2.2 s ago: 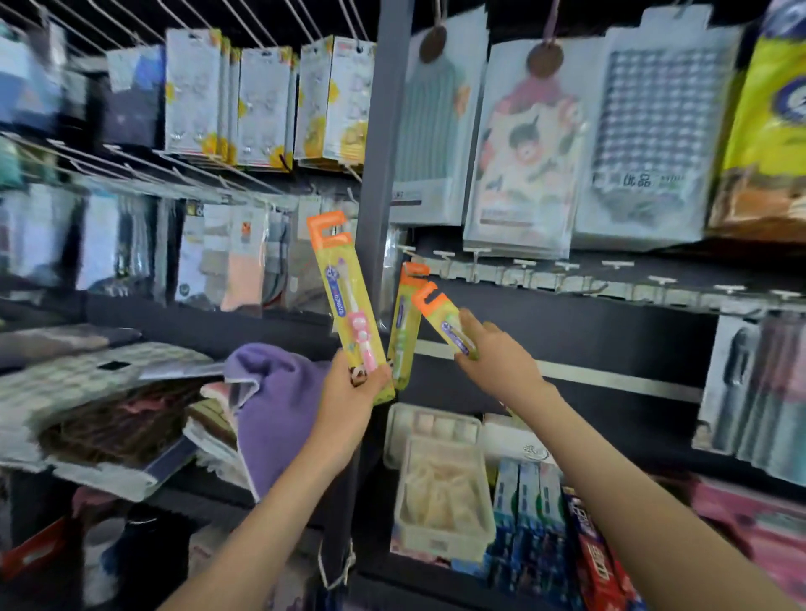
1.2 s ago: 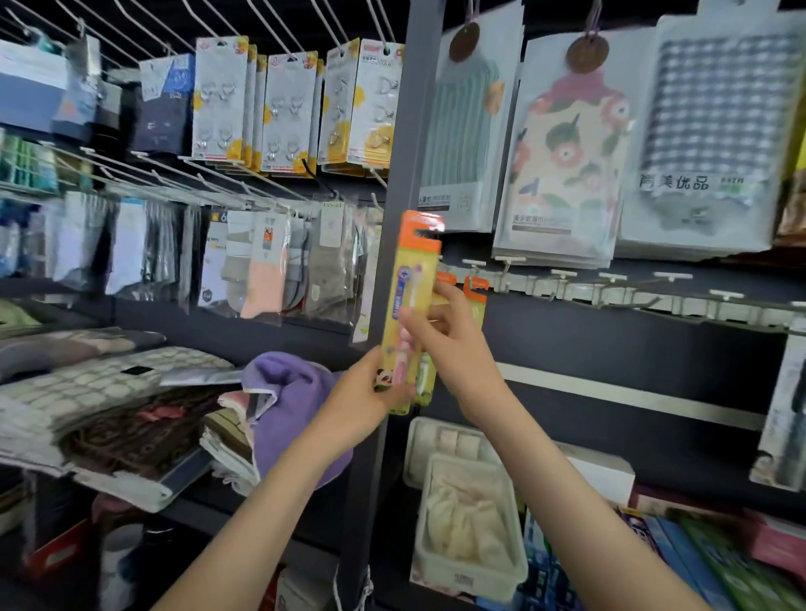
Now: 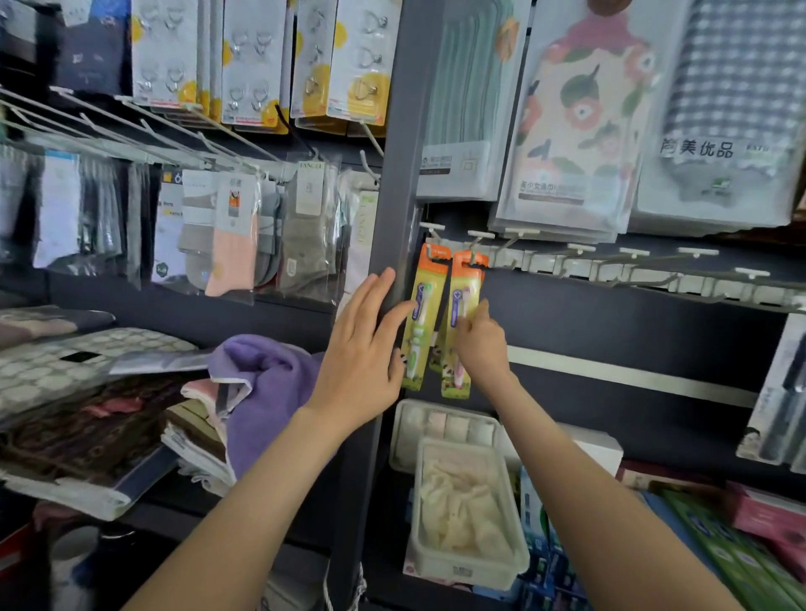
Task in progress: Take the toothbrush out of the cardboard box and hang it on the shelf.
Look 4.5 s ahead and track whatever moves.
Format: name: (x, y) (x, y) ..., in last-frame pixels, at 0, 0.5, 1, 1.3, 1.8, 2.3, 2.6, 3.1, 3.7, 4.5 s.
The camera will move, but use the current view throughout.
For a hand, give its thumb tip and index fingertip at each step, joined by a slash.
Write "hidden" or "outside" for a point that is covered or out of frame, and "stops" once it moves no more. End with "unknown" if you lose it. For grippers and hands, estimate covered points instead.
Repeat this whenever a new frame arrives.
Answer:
yellow pack with pink child's toothbrush: (462, 325) (451, 340) stops
left hand: (390, 348)/(407, 298) outside outside outside outside outside outside outside outside outside
right hand: (465, 317)/(490, 298) outside outside outside outside outside outside outside outside outside

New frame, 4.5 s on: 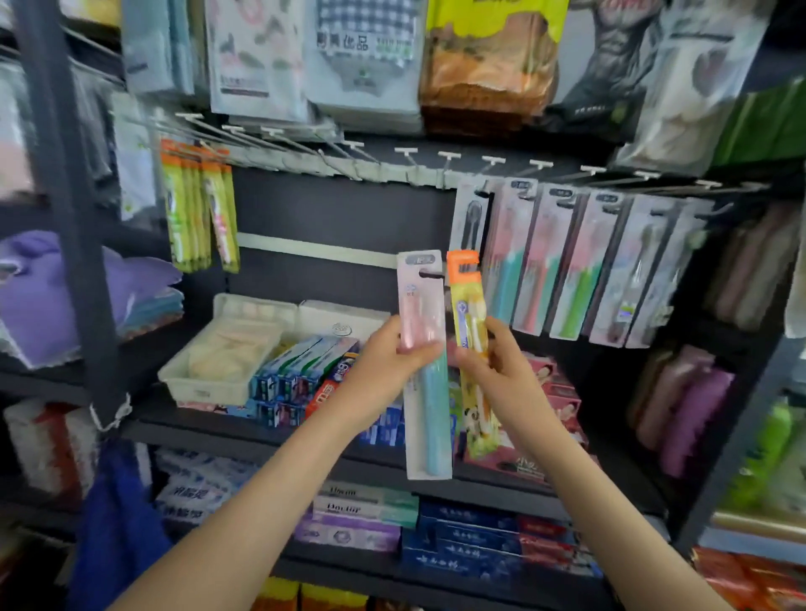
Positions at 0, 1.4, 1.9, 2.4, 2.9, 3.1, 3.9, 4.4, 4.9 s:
yellow pack with orange child's toothbrush: (474, 353) (209, 208) stops
pink pack with blue toothbrush: (426, 365) (27, 198) (50, 218) (257, 280) (467, 310) (536, 311) (591, 285) (556, 269) (549, 262)
left hand: (442, 342)/(439, 322) (66, 192)/(51, 178) (84, 211)/(75, 196) (274, 268)/(270, 259) (480, 302)/(480, 288) (534, 302)/(524, 296) (502, 271)/(522, 212) (502, 274)/(519, 215) (501, 285)/(510, 227)
right hand: (454, 345)/(462, 317) (192, 211)/(215, 181) (194, 210)/(228, 214) (279, 239)/(273, 248) (455, 281)/(466, 284) (533, 284)/(554, 302) (578, 259)/(586, 246) (558, 233)/(566, 236) (551, 247)/(556, 255)

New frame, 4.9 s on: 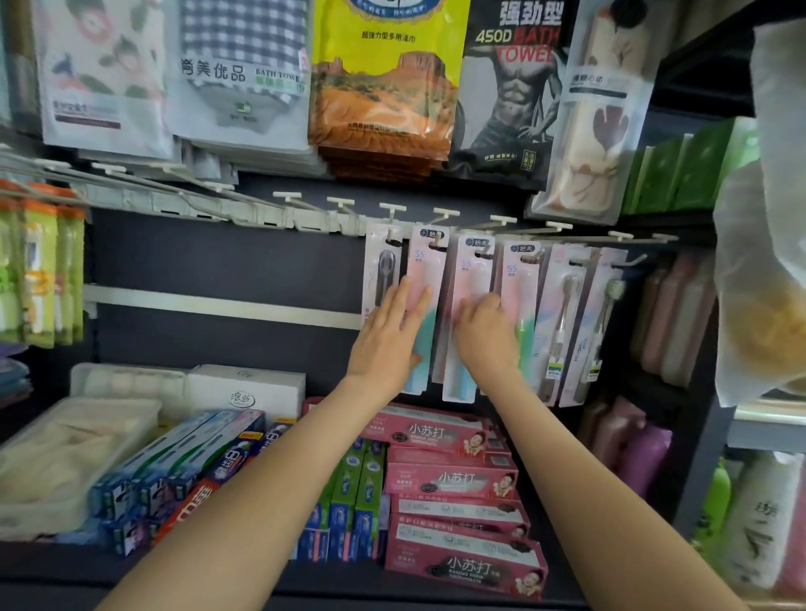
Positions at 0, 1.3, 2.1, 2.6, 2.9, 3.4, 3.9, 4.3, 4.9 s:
pink and teal pack with coral toothbrush: hidden hidden outside outside outside outside outside (155, 489) (174, 322)
white pack with gray toothbrush: hidden hidden outside outside outside outside outside (159, 591) (315, 361)
left hand: (418, 346)/(423, 280) outside outside outside outside outside outside (54, 605)/(34, 604) (147, 399)/(158, 388)
right hand: (470, 301)/(478, 309) outside outside outside outside outside outside (137, 598)/(159, 539) (293, 331)/(312, 329)

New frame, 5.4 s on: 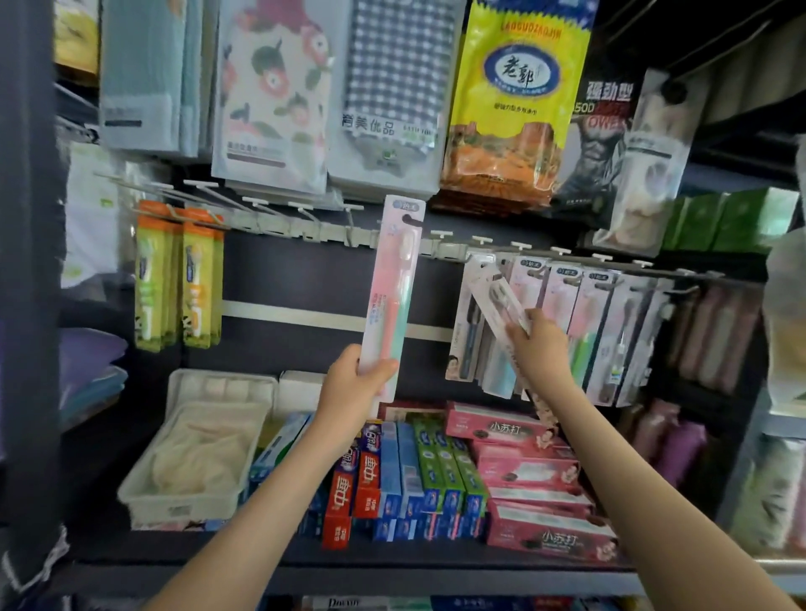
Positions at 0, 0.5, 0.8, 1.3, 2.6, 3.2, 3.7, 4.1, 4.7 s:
pink and teal pack with coral toothbrush: (390, 300) (412, 304) (393, 313) (431, 318) (414, 320) (410, 321) (561, 337) (613, 369) (611, 345)
white pack with gray toothbrush: (513, 343) (487, 327) (477, 334) (517, 328) (494, 326) (473, 312) (481, 308) stops
left hand: (392, 355)/(384, 353) (415, 361)/(407, 361) (397, 365)/(389, 363) (433, 371)/(427, 367) (417, 376)/(406, 373) (413, 380)/(404, 380) (502, 352)/(488, 331) (530, 352)/(534, 297) (516, 341)/(539, 288)
right hand: (514, 320)/(519, 315) (488, 312)/(499, 310) (480, 312)/(484, 314) (523, 327)/(519, 329) (501, 311)/(505, 309) (476, 318)/(488, 308) (548, 332)/(576, 298) (607, 356)/(636, 320) (608, 331)/(623, 300)

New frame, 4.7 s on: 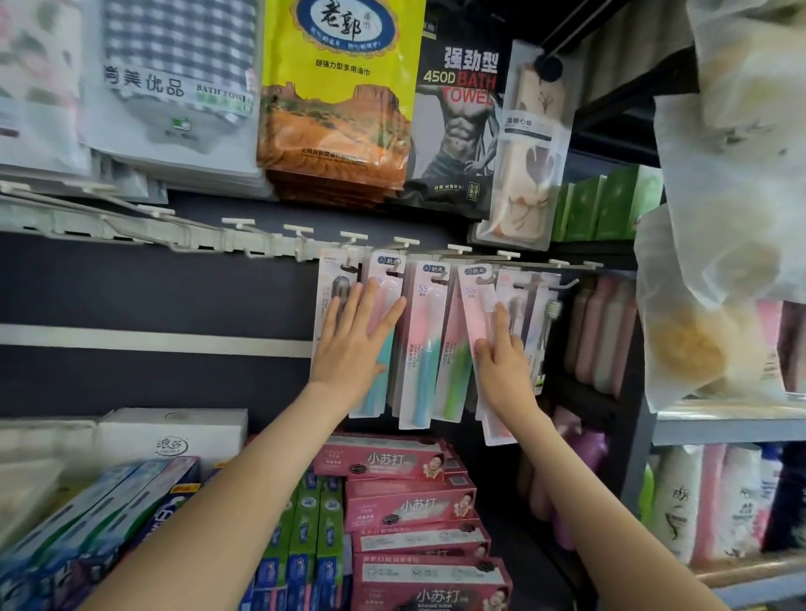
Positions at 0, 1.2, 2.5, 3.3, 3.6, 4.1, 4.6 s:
left hand: (382, 355)/(394, 288) outside outside unknown
right hand: (482, 337)/(499, 299) outside outside outside outside outside outside

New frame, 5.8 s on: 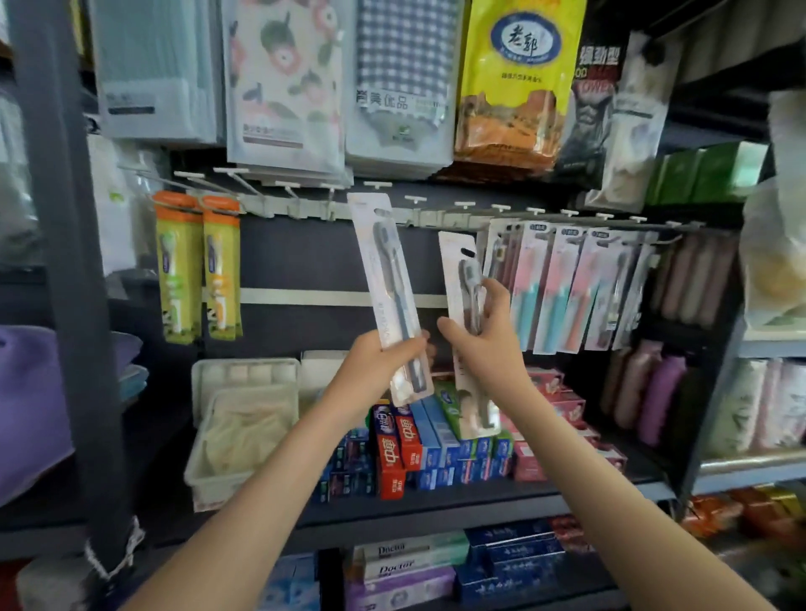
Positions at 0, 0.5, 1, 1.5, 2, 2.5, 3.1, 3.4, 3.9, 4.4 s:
white pack with gray toothbrush: (470, 335) (534, 285) (524, 288) (535, 290) (550, 293) (550, 293) (550, 293) hidden hidden hidden
white pack with blue-gray toothbrush: (390, 299) (431, 272) (450, 284) (517, 298) (519, 279) (514, 293) (505, 291) (487, 283) hidden hidden
left hand: (421, 338)/(428, 332) (451, 316)/(454, 306) (465, 327)/(468, 318) (516, 340)/(505, 332) (492, 319)/(476, 298) (472, 337)/(463, 321) (471, 336)/(461, 320) (458, 395)/(450, 374) outside outside
right hand: (445, 318)/(478, 276) (505, 295)/(519, 247) (482, 287)/(511, 254) (499, 289)/(530, 247) (500, 272)/(524, 220) (498, 299)/(515, 258) (487, 280)/(515, 256) (471, 336)/(496, 309) outside outside

